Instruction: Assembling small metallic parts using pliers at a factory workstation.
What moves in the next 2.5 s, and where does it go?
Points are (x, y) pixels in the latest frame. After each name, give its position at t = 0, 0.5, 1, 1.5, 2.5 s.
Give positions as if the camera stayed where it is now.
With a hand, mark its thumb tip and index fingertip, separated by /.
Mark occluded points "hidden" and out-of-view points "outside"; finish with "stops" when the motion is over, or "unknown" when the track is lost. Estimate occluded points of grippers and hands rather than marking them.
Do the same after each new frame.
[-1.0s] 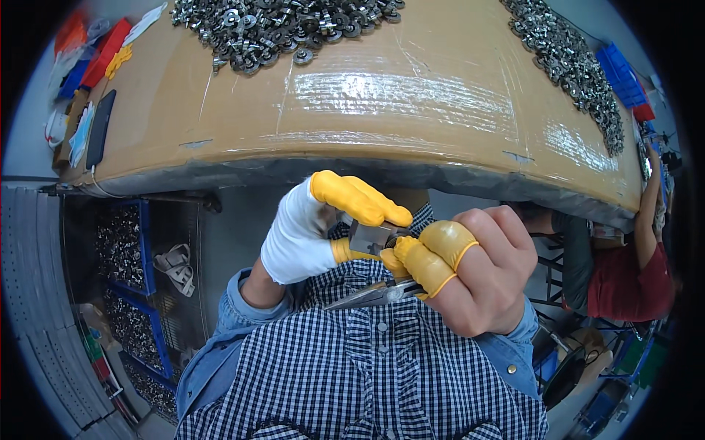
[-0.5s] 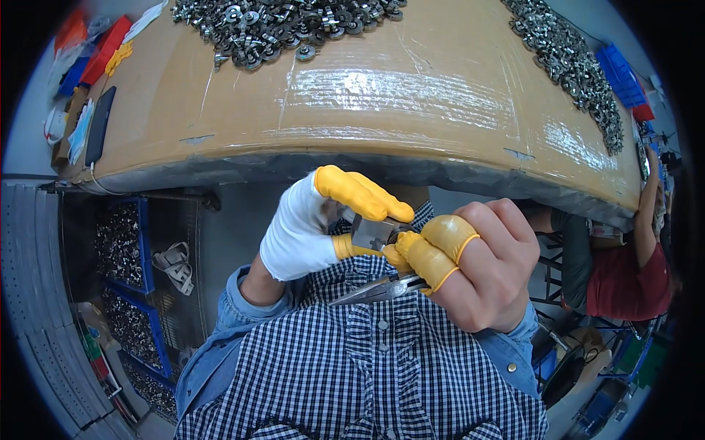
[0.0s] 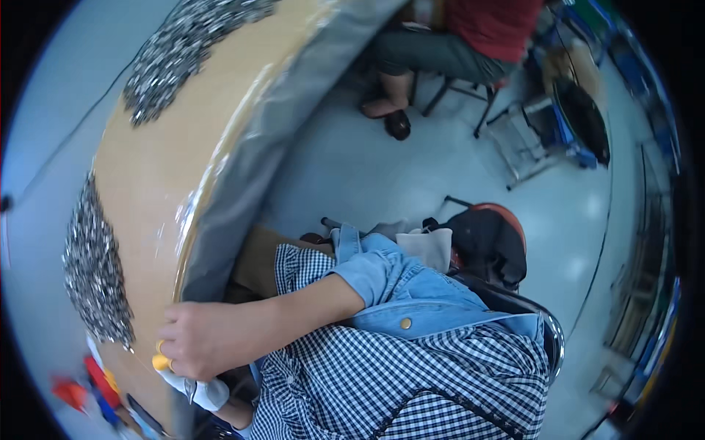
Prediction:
needle-nose pliers: (191, 387) (199, 373) (190, 373) (196, 310) (209, 381)
metal block jig with small part: hidden hidden hidden (198, 333) (192, 360)
left hand: (182, 354)/(177, 347) (178, 358)/(170, 339) (184, 352)/(171, 346) (219, 344)/(182, 322) (210, 369)/(178, 354)
right hand: (184, 356)/(185, 356) (192, 327)/(194, 326) (192, 338)/(191, 335) (211, 323)/(192, 315) (192, 355)/(186, 355)

